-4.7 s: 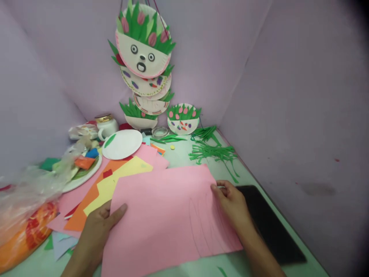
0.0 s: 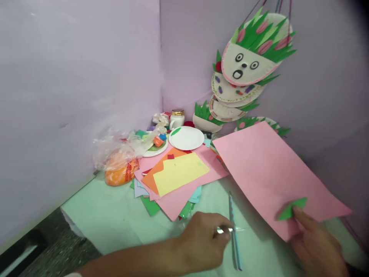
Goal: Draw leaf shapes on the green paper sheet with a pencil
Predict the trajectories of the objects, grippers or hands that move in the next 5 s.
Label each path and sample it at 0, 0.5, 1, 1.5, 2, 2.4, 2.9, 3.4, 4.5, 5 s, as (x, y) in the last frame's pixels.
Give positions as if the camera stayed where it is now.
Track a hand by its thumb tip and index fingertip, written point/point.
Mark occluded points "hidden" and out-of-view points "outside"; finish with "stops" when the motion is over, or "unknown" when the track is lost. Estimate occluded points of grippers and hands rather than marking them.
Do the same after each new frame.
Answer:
large pink paper sheet with pencil marks: (276, 177) (266, 184) (263, 181) stops
black-handled scissors: (222, 230) (214, 228) stops
green paper leaf: (292, 209) (286, 211) (299, 211) (254, 210) (250, 210) (250, 209) (250, 207) (250, 209) hidden (243, 203)
stack of colored paper sheets: (178, 174) (178, 174) (178, 174) (178, 174) (189, 165) (189, 165) (195, 165) (195, 163) (191, 160) (188, 157)
left hand: (228, 236)/(233, 230) (190, 199)/(188, 178) (187, 202)/(185, 179) (185, 197)/(185, 178) (170, 173)/(173, 174) (175, 182)/(179, 176) (174, 169)/(171, 174) (176, 167)/(166, 169) (174, 166)/(166, 172) (174, 167)/(167, 173)
right hand: (289, 206)/(296, 211) (285, 207)/(288, 212) (296, 212)/(298, 213) (256, 211)/(257, 211) (251, 210)/(250, 212) (251, 209)/(249, 212) (250, 208)/(248, 212) (251, 207)/(249, 210) (231, 184)/(225, 179) (212, 180)/(207, 179)

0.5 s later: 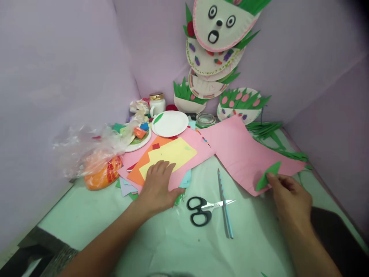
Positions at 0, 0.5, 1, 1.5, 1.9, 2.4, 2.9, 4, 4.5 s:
green paper leaf: (268, 176) (279, 175) (241, 183) (237, 183) (237, 182) (237, 181) (236, 182) hidden (230, 178)
stack of colored paper sheets: (166, 162) (166, 162) (166, 162) (167, 156) (167, 155) (169, 153) (169, 153) (168, 152) (166, 151)
left hand: (180, 186)/(175, 165) (177, 189)/(173, 167) (175, 185)/(173, 166) (156, 164)/(159, 165) (163, 173)/(167, 165) (159, 160)/(156, 166) (161, 158)/(149, 162) (159, 157)/(151, 164) (159, 158)/(152, 165)
right hand: (267, 173)/(269, 177) (277, 175)/(278, 176) (242, 183)/(243, 183) (237, 183)/(237, 185) (237, 182)/(236, 184) (237, 182)/(235, 185) (237, 180)/(236, 183) (218, 162)/(211, 158) (199, 163)/(195, 162)

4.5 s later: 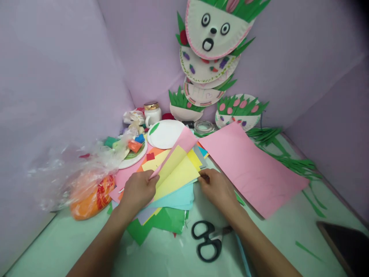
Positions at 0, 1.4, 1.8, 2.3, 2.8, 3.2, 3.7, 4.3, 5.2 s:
stack of colored paper sheets: (164, 167) (162, 166) (164, 167) (166, 166) (161, 165) (163, 164) (163, 164) (163, 160) (161, 163)
left hand: (156, 175)/(149, 185) (161, 182)/(159, 188) (161, 181)/(157, 189) (163, 182)/(160, 190) (162, 180)/(158, 189) (162, 178)/(152, 188) (162, 179)/(154, 189) (158, 174)/(150, 185) (159, 176)/(153, 185)
right hand: (202, 177)/(197, 177) (190, 157)/(187, 164) (202, 179)/(199, 183) (194, 172)/(194, 180) (197, 165)/(190, 164) (204, 173)/(198, 168) (194, 170)/(189, 161) (199, 172)/(196, 165) (181, 180)/(182, 185)

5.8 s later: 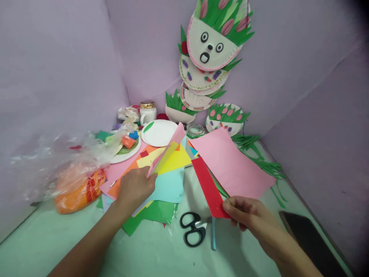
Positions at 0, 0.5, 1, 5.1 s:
red paper strip: (209, 187) (243, 236) stops
stack of colored paper sheets: (157, 162) (157, 160) (148, 166) (153, 172)
left hand: (153, 173)/(148, 181) (152, 171)/(146, 181) (159, 184)/(159, 183) unknown
right hand: (220, 204)/(228, 215) (243, 223)/(240, 219) (181, 174)/(184, 171) unknown

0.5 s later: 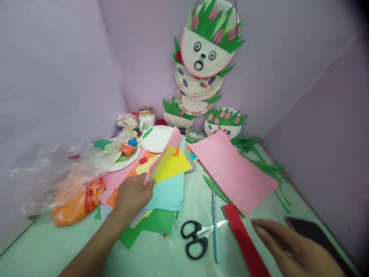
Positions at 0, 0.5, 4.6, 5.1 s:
stack of colored paper sheets: (155, 167) (146, 174) (151, 180) (151, 180)
left hand: (151, 178)/(145, 189) (159, 192)/(158, 191) unknown
right hand: (246, 231)/(243, 227) (180, 181)/(184, 177) unknown

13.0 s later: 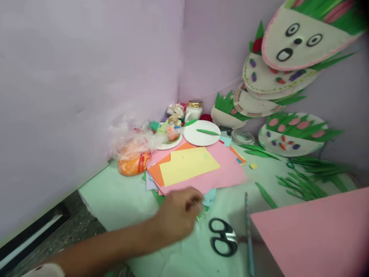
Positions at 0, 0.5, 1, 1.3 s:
large pink paper sheet with pencil marks: hidden hidden (272, 242) (222, 205)
stack of colored paper sheets: (190, 166) (192, 165) (196, 148) (198, 148)
left hand: (199, 202)/(204, 205) (187, 194)/(199, 175) (179, 150)/(180, 154) (180, 152)/(182, 156)

